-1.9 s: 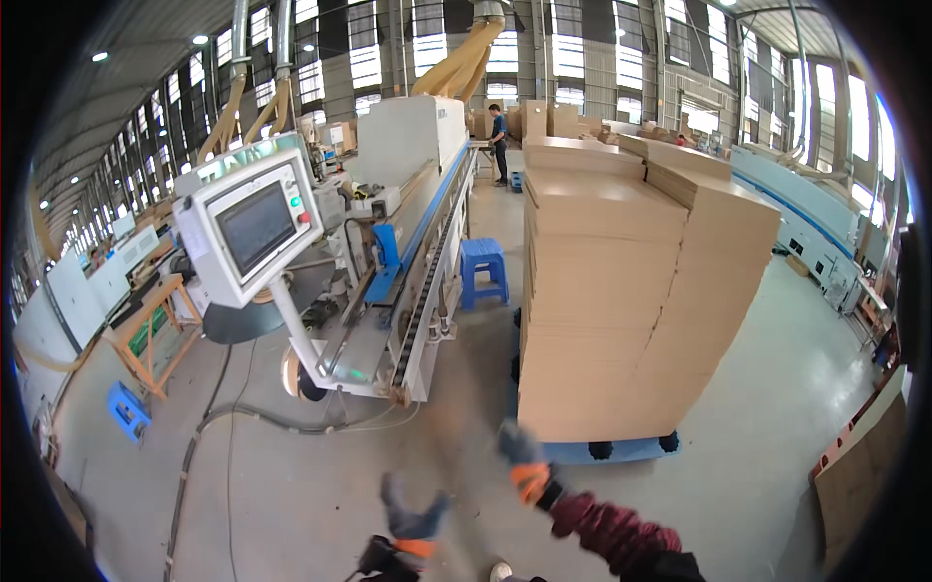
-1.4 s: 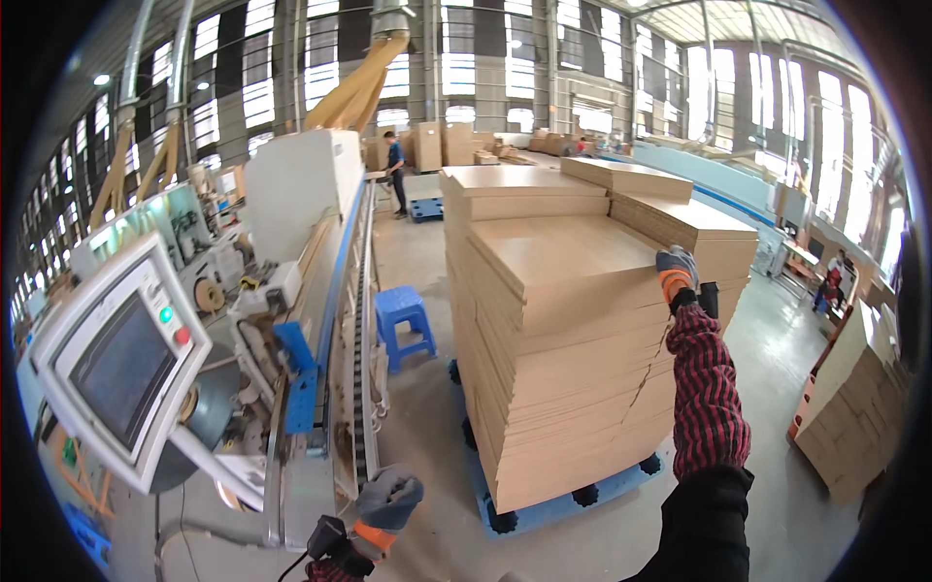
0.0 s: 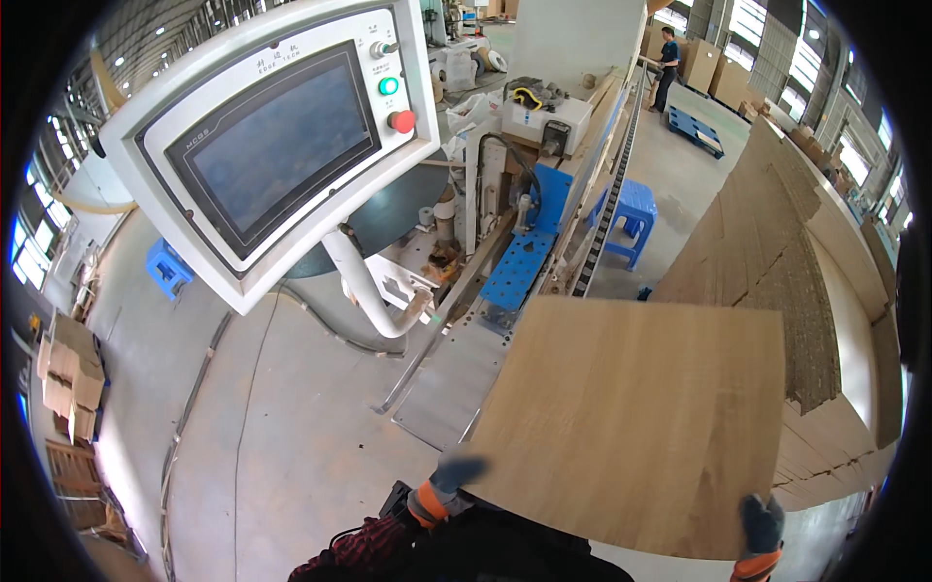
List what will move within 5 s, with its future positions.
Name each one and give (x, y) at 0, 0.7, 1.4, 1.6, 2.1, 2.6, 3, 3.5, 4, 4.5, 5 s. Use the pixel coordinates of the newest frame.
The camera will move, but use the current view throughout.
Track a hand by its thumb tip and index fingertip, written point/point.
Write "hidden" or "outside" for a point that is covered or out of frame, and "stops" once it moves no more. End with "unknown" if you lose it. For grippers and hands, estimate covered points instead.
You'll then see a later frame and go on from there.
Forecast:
light wood panel: (633, 415) (515, 393) (568, 298) (586, 275) (661, 140) stops
light wood panel: hidden hidden (840, 346) (840, 346) (837, 341) (823, 361) (662, 446) (516, 410) (557, 326) (597, 274) (663, 142)
light wood panel: hidden hidden hidden hidden hidden hidden (850, 343) (850, 343) (850, 343) (859, 353) (788, 413)
left hand: (480, 464)/(498, 458) (507, 484)/(501, 449) (558, 354)/(550, 320) (586, 332)/(571, 312) (815, 364)/(806, 356) (790, 359)/(794, 362) (493, 490)/(522, 480) (469, 480)/(457, 453) (697, 430)/(699, 390) (826, 412)/(836, 392) (699, 427)/(722, 415)
right hand: (755, 494)/(748, 493) (582, 466)/(585, 461) (616, 356)/(621, 345) (614, 359)/(623, 348) (879, 395)/(877, 412) (854, 474)/(861, 452) (763, 530)/(760, 528) (587, 483)/(582, 482) (605, 394)/(603, 395) (638, 363)/(638, 365) (823, 486)/(828, 485)

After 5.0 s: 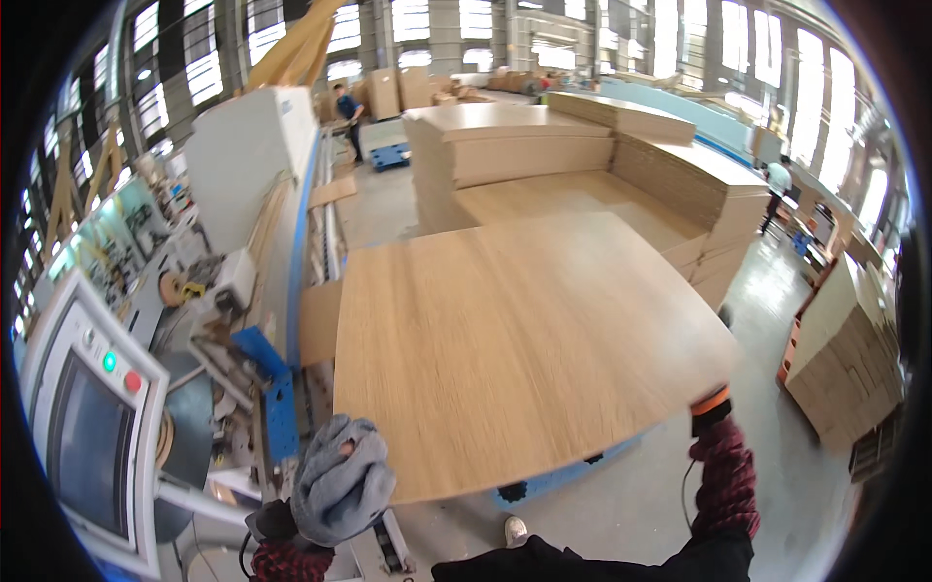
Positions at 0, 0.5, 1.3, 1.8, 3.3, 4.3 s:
light wood panel: (524, 349) (450, 504) (352, 438) (347, 376) (326, 171) (326, 171)
light wood panel: (575, 199) (575, 199) (575, 199) (571, 227) (373, 521) (350, 381)
left hand: (382, 468)/(377, 453) outside (453, 437)/(428, 405) (572, 309)/(561, 275) outside (575, 324)/(541, 278)
right hand: (686, 313)/(692, 304) (617, 440)/(601, 438) (437, 441)/(430, 430) (462, 380)/(466, 375) (496, 505)/(490, 495) (406, 368)/(410, 359)

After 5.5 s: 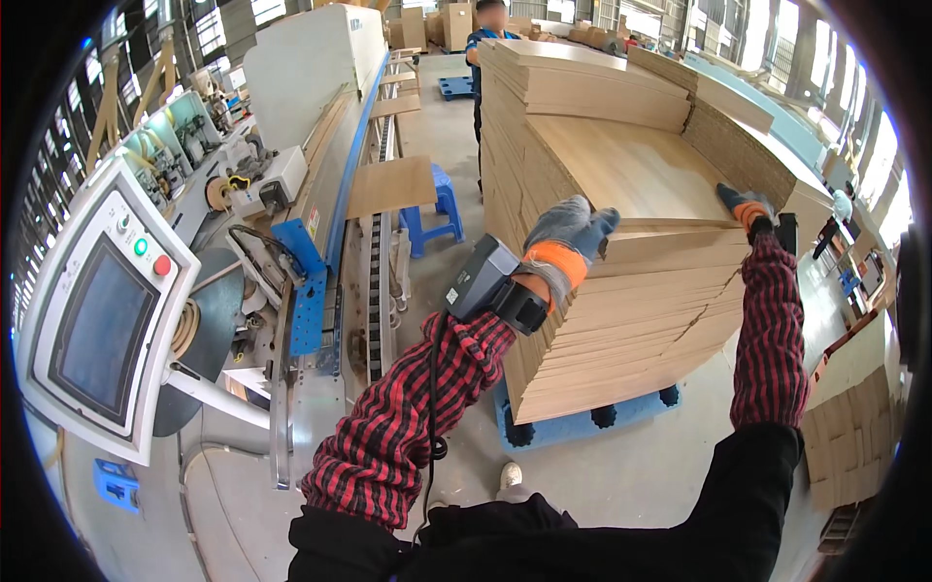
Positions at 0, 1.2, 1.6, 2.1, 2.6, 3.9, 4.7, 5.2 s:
light wood panel: (633, 172) (629, 194) (607, 213) (493, 402) (388, 415) (382, 112) stops
light wood panel: hidden hidden hidden (636, 182) (636, 182) (640, 196) (598, 272) (409, 447)
left hand: (619, 226)/(582, 227) (608, 246)/(602, 222) (477, 244)/(468, 230) (368, 507)/(367, 481) (350, 504)/(337, 489) (576, 227)/(566, 241) (513, 402)/(507, 378) (349, 537)/(362, 523)
right hand: (721, 187)/(731, 188) (731, 204)/(736, 202) (749, 271)/(739, 266) (669, 384)/(648, 381) (487, 424)/(487, 422) (644, 359)/(642, 352) (758, 305)/(751, 287) (604, 406)/(593, 391)

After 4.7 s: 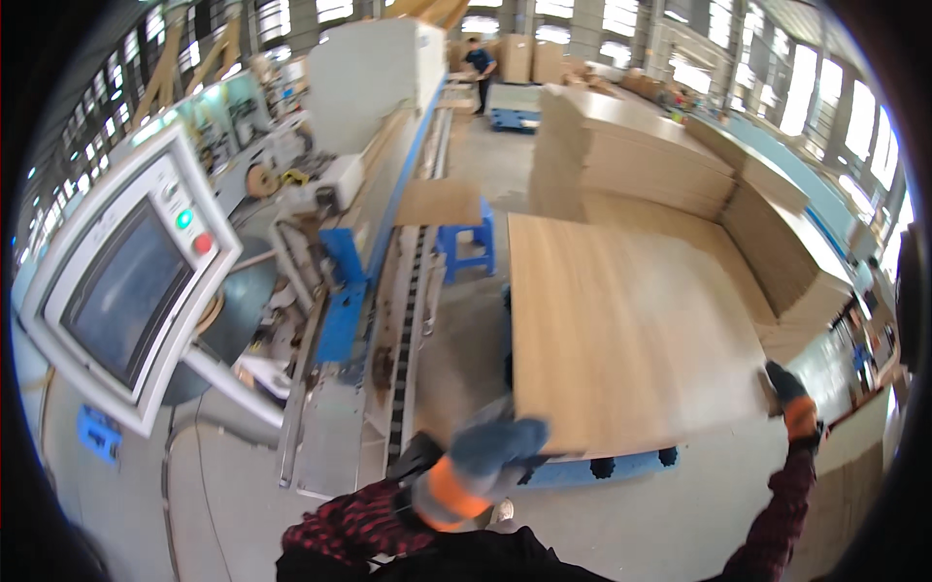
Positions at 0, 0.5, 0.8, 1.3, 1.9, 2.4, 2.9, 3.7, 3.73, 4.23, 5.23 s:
light wood panel: (633, 332) (439, 470) (402, 439) (405, 343) (449, 153) stops
light wood panel: (684, 233) (684, 233) (684, 233) (684, 233) (587, 319) (422, 447) (366, 386) (405, 357) (406, 355) (420, 299) (441, 134)
light wood panel: hidden hidden hidden hidden (667, 246) (667, 246) (667, 246) (662, 268) (661, 267) (665, 258) (438, 439)
left hand: (543, 443)/(539, 421) (344, 545)/(358, 534) (304, 514)/(297, 502) (570, 341)/(579, 362) (466, 399)/(487, 388) (326, 510)/(351, 503) (334, 471)/(335, 473) (651, 353)/(649, 380) (653, 353)/(650, 378) (664, 337)/(665, 358) (338, 522)/(354, 510)
right hand: (771, 378)/(768, 361) (617, 458)/(609, 442) (507, 446)/(504, 438) (479, 334)/(482, 338) (555, 378)/(550, 371) (592, 447)/(574, 437) (489, 424)/(482, 418) (480, 377)/(474, 376) (477, 374)/(471, 374) (473, 303)/(468, 305) (640, 443)/(615, 427)

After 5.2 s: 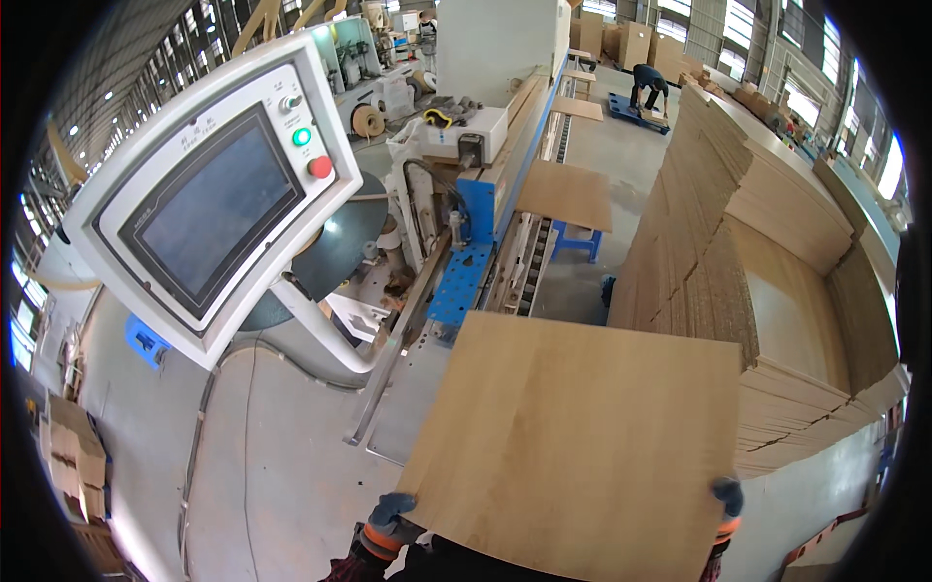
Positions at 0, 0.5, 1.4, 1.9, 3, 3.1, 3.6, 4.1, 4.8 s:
light wood panel: (580, 444) (482, 402) (558, 280) (587, 116) stops
light wood panel: (791, 306) (791, 306) (771, 308) (763, 318) (526, 439) (495, 423) (509, 353) (546, 291) (615, 113)
light wood panel: hidden hidden hidden hidden (783, 316) (783, 316) (783, 316) (780, 325) (709, 365)
left hand: (409, 497)/(427, 485) (479, 458)/(462, 432) (514, 301)/(500, 279) (682, 314)/(686, 312) (401, 473)/(386, 468) (434, 475)/(414, 451) (491, 398)/(470, 369) (506, 315)/(488, 293) (584, 396)/(592, 383)
right hand: (726, 480)/(707, 458) (590, 439)/(582, 434) (837, 341)/(846, 337) (824, 358)/(834, 365) (641, 486)/(640, 473) (592, 467)/(593, 458) (584, 408)/(580, 396) (840, 384)/(850, 391) (779, 469)/(772, 461)

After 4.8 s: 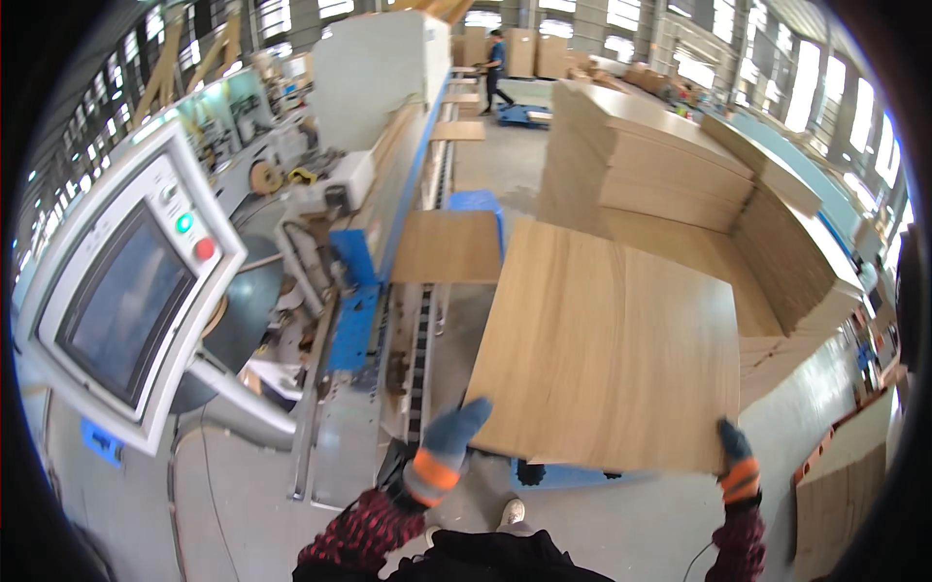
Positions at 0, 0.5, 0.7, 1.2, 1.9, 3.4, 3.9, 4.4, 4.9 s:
light wood panel: (612, 349) (443, 462) (408, 444) (427, 375) (437, 301) (466, 168) stops
light wood panel: (692, 250) (692, 250) (692, 250) (692, 250) (675, 284) (409, 408) (438, 363) (452, 306) (479, 253)
light wood panel: hidden hidden hidden hidden hidden (687, 283) (687, 283) (664, 287) (673, 289)
left hand: (478, 413)/(485, 398) (343, 519)/(332, 518) (403, 504)/(380, 481) (409, 417)/(385, 394) (417, 340)/(406, 316) (403, 449)/(383, 428) (395, 397)/(379, 376) (402, 333)/(393, 317) (642, 306)/(637, 300)
right hand: (727, 423)/(718, 417) (558, 496)/(558, 488) (513, 485)/(513, 480) (508, 423)/(518, 409) (756, 302)/(769, 312) (506, 453)/(501, 451) (645, 381)/(645, 371) (749, 301)/(763, 309) (752, 308)/(756, 306)

